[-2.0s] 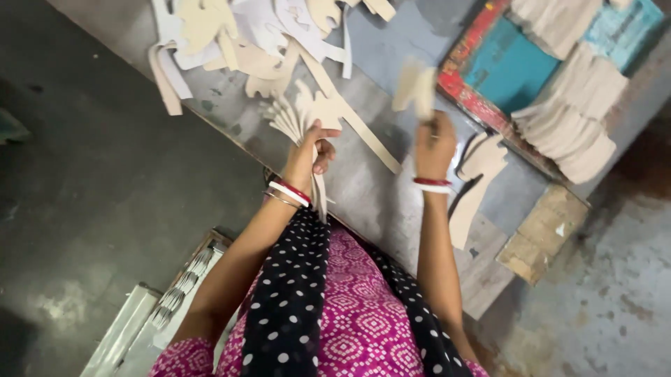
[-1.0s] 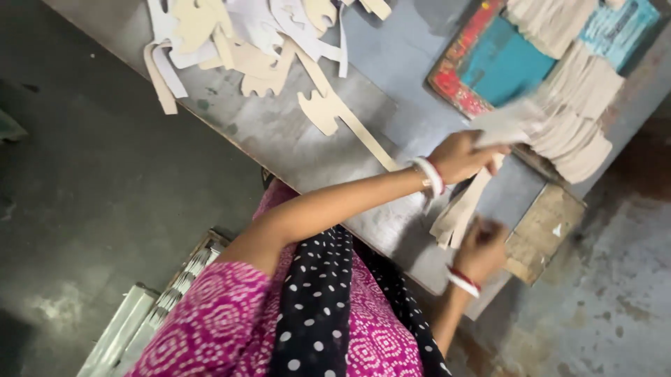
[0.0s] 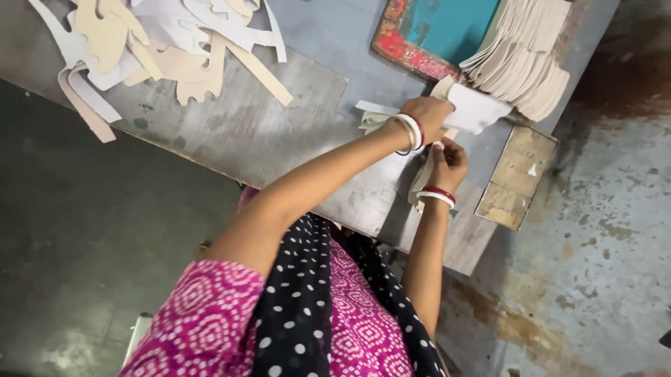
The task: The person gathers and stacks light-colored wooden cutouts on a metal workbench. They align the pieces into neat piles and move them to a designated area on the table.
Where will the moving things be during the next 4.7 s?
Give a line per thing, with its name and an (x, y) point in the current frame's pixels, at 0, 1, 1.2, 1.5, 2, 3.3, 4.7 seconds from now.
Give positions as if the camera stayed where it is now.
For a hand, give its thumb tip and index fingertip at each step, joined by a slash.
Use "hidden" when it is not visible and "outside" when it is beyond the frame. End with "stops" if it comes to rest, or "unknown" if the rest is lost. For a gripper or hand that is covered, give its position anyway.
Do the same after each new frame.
fanned bundle of beige cutouts: (453, 112) (147, 157) (103, 219) (93, 225) (93, 232) (125, 212) (137, 190)
tangled handful of cutouts: hidden outside (193, 6) (197, 16) outside (284, 100) (240, 91)
left hand: (444, 122)/(442, 117) (138, 152)/(188, 169) (93, 207)/(142, 216) (85, 215)/(132, 220) (81, 220)/(127, 222) (117, 202)/(162, 206) (139, 182)/(178, 192)
right hand: (436, 146)/(442, 140) (251, 80)/(273, 47) (176, 34)/(217, 0) (186, 16)/(216, 10) outside (304, 101)/(299, 80) (339, 138)/(341, 116)

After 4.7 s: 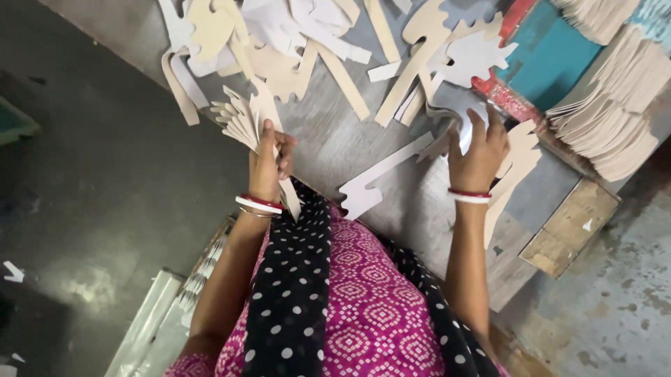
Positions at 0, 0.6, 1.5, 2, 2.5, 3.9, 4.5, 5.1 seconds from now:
fanned bundle of beige cutouts: (261, 134) (264, 147) (273, 136) (272, 137) (298, 140) (284, 138) (334, 132) (333, 128)
white long-tailed cutout: (375, 180) (361, 174) hidden hidden hidden hidden hidden hidden
beige long-tailed cutout: (453, 120) (439, 138) (446, 126) (378, 119) (399, 99) (399, 100) (361, 105) (347, 109)
left hand: (267, 126)/(292, 147) (264, 134)/(296, 152) (267, 119)/(299, 129) (268, 130)/(299, 131) (286, 131)/(336, 126) (286, 121)/(324, 119) (345, 123)/(373, 133) (335, 114)/(340, 142)
right hand: (448, 138)/(460, 117) (370, 165)/(378, 160) (459, 105)/(462, 103) (420, 150)/(409, 135) (405, 129)/(411, 125) (399, 144)/(401, 134) (367, 149)/(362, 133) (380, 137)/(384, 114)

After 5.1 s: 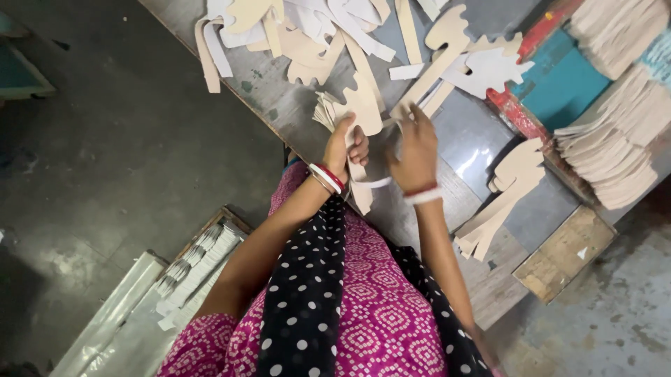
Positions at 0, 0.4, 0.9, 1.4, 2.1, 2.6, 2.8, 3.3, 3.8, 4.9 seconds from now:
fanned bundle of beige cutouts: (347, 128) (338, 132) (499, 132) (533, 152) (540, 144) (526, 118) (440, 92) (344, 115) (322, 102) (356, 103)
small stack of beige cutouts: (506, 194) (506, 194) (506, 194) (506, 194) (506, 194) (536, 181) (526, 177) (528, 187) (510, 181) (510, 181)
white and beige cutout: hidden (442, 122) (514, 179) (520, 187) (520, 192) hidden hidden hidden hidden hidden
beige long-tailed cutout: hidden hidden hidden hidden hidden hidden hidden (520, 178) (523, 77) (375, 79)
left hand: (350, 114)/(352, 142) (337, 116)/(339, 148) (499, 164)/(506, 155) (525, 163)/(527, 149) (525, 161)/(529, 147) (525, 140)/(519, 136) (460, 108)/(455, 121) (344, 109)/(353, 134) (339, 100)/(354, 98) (366, 96)/(369, 120)
right hand: (393, 140)/(400, 118) (437, 141)/(437, 137) (505, 209)/(512, 195) (508, 216)/(527, 194) (473, 266)/(489, 242) (494, 194)/(529, 193) (495, 204)/(517, 190) (500, 195)/(518, 181) (519, 83)/(519, 91) (401, 124)/(419, 105)

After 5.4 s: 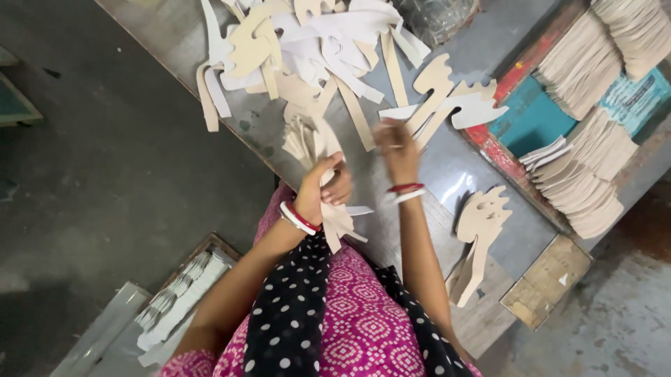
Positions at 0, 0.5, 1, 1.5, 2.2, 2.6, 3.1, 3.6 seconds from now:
fanned bundle of beige cutouts: (319, 159) (289, 142) (287, 137) (284, 140) (253, 155) (276, 162) (322, 146) (339, 153)
beige long-tailed cutout: (432, 89) (405, 95) (291, 118) (287, 115) (237, 140) hidden hidden hidden
beige long-tailed cutout: (453, 105) (453, 105) (453, 105) (453, 105) (391, 118) (398, 122) (478, 150) (473, 207)
left hand: (334, 156)/(342, 177) (304, 130)/(338, 139) (303, 125)/(334, 131) (293, 126)/(325, 122) (261, 144)/(276, 164) (290, 154)/(307, 159) (344, 146)/(356, 158) (358, 155)/(368, 165)
right hand: (383, 135)/(387, 121) (406, 135)/(421, 119) (334, 188)/(338, 176) (320, 200)/(330, 183) (381, 144)/(396, 141) (416, 153)/(414, 155) (479, 194)/(474, 184) (468, 241)/(469, 228)

